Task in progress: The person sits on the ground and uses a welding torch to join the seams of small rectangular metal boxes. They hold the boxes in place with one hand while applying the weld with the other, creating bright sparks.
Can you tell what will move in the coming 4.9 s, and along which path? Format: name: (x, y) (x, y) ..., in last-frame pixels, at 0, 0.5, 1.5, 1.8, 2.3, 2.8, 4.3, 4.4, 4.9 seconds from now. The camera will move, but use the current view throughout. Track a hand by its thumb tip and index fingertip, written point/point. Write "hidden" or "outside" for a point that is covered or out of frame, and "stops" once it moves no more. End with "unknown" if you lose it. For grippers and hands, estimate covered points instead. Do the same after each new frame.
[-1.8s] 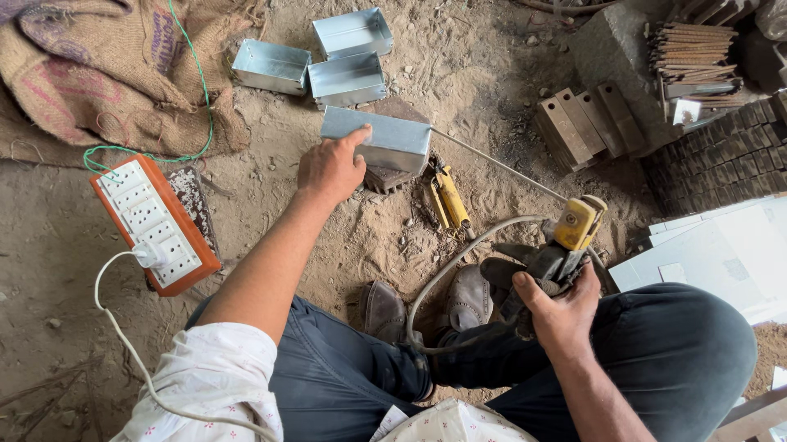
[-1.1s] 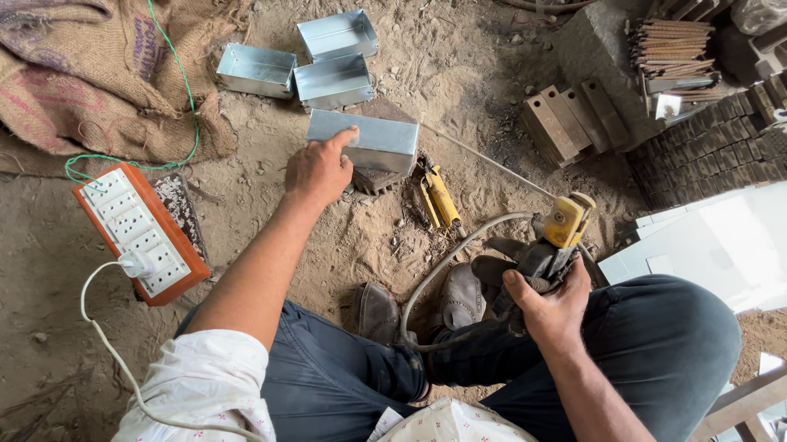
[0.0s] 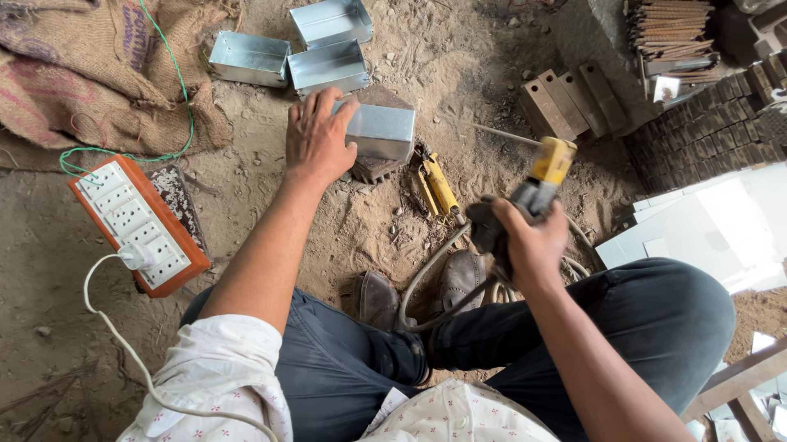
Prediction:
yellow welding electrode holder with rod: (542, 182) (482, 190) (480, 188) (476, 191) (481, 185) (480, 189) (504, 187) (491, 187) (489, 191)
right hand: (500, 206)/(521, 200) (453, 211)/(481, 204) (454, 217)/(481, 206) (449, 216)/(478, 206) (455, 215)/(480, 203) (452, 215)/(479, 205) (472, 201)/(489, 200) (462, 209)/(487, 203) (457, 211)/(479, 208)

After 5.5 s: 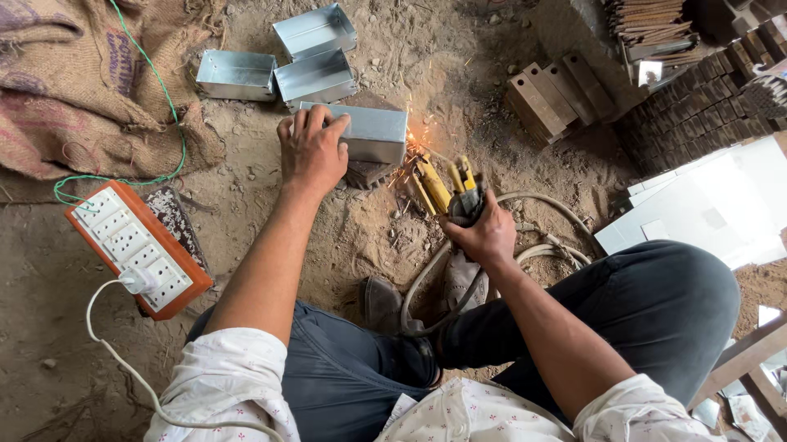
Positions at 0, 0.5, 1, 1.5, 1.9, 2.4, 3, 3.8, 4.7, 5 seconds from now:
yellow welding electrode holder with rod: (467, 193) (465, 196) (506, 191) (467, 193) (467, 193) (472, 190) (564, 211) (548, 211) stops
right hand: (442, 222)/(473, 204) (441, 228)/(469, 203) (475, 197)/(484, 194) (440, 221)/(470, 204) (439, 222)/(467, 204) (445, 217)/(473, 197) (520, 242)/(538, 228) (508, 244)/(524, 227) stops

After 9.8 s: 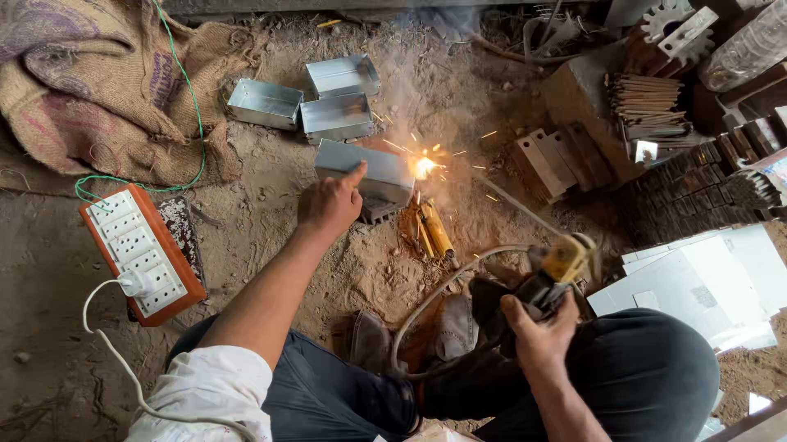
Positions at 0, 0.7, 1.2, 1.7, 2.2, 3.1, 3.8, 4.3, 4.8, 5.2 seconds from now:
left hand: (355, 192)/(363, 163) (355, 189)/(360, 168) (356, 185)/(360, 173) (354, 188)/(359, 181) (351, 185)/(358, 178) (349, 174)/(352, 171) (349, 175)/(352, 171) (348, 174)/(350, 168) (344, 167)/(346, 162) (344, 167)/(346, 161)
right hand: (506, 297)/(528, 283) (510, 302)/(530, 288) (506, 304)/(525, 289) (504, 303)/(522, 289) (503, 303)/(521, 288) (507, 311)/(528, 294) (501, 314)/(522, 295) stops

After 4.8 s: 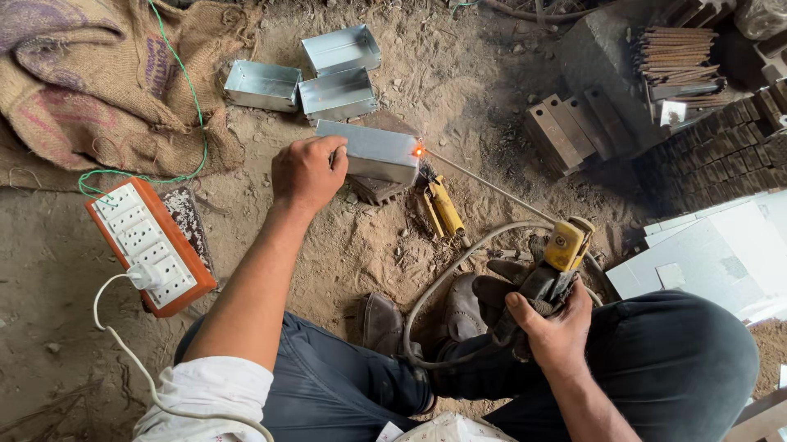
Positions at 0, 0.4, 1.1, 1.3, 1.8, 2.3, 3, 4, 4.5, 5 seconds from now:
yellow welding electrode holder with rod: (558, 265) (554, 265) (552, 264) (553, 265) (559, 267) (554, 269) (552, 269) (574, 270) (574, 263) (575, 257)
left hand: (340, 148)/(342, 142) (340, 147)/(342, 141) (341, 146)/(343, 139) (340, 147)/(343, 140) (339, 146)/(340, 140) (338, 144)/(340, 140) (339, 146)/(341, 140) (339, 144)/(340, 138) (347, 155)/(348, 128) (356, 173)/(368, 131)
right hand: (509, 296)/(534, 278) (507, 297)/(532, 276) (506, 296)/(529, 276) (509, 297)/(535, 273) (510, 298)/(535, 279) (506, 302)/(532, 280) (507, 302)/(531, 280) (518, 297)/(546, 264) (524, 292)/(548, 271) (527, 286)/(546, 267)

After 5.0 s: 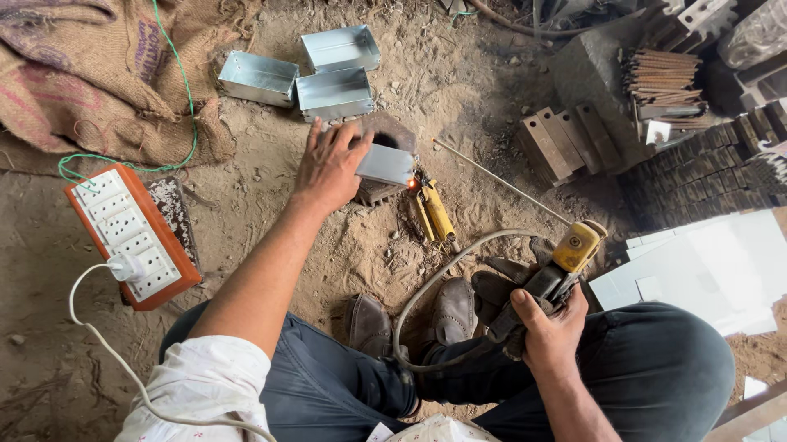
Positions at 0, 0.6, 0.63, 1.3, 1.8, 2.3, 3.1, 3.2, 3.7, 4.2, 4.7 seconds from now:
rectangular galvanized metal box: (364, 160) (402, 150) (403, 152) (391, 148) (370, 143) (370, 155) (371, 126) (371, 129) (368, 136) (360, 138) (356, 139)
yellow welding electrode holder with rod: (564, 265) (601, 268) (601, 267) (597, 266) (590, 268) (586, 263) (580, 261) (574, 263) (570, 268) (549, 277) (520, 275)
left hand: (352, 176)/(366, 135) (386, 181)/(374, 123) (386, 182)/(375, 124) (380, 183)/(365, 123) (363, 170)/(365, 141) (370, 140)/(373, 129) (355, 126)/(356, 129) (357, 124)/(357, 129) (356, 133)/(351, 143) (351, 154)/(353, 140) (346, 161)/(348, 139)
right hand: (519, 293)/(537, 274) (559, 280)/(564, 270) (560, 281)/(564, 270) (558, 280)/(560, 272) (554, 281)/(560, 274) (545, 281)/(554, 273) (534, 283)/(550, 271) (529, 284)/(547, 271) (521, 293)/(538, 277) (501, 302)/(519, 285) (477, 299)/(495, 286)

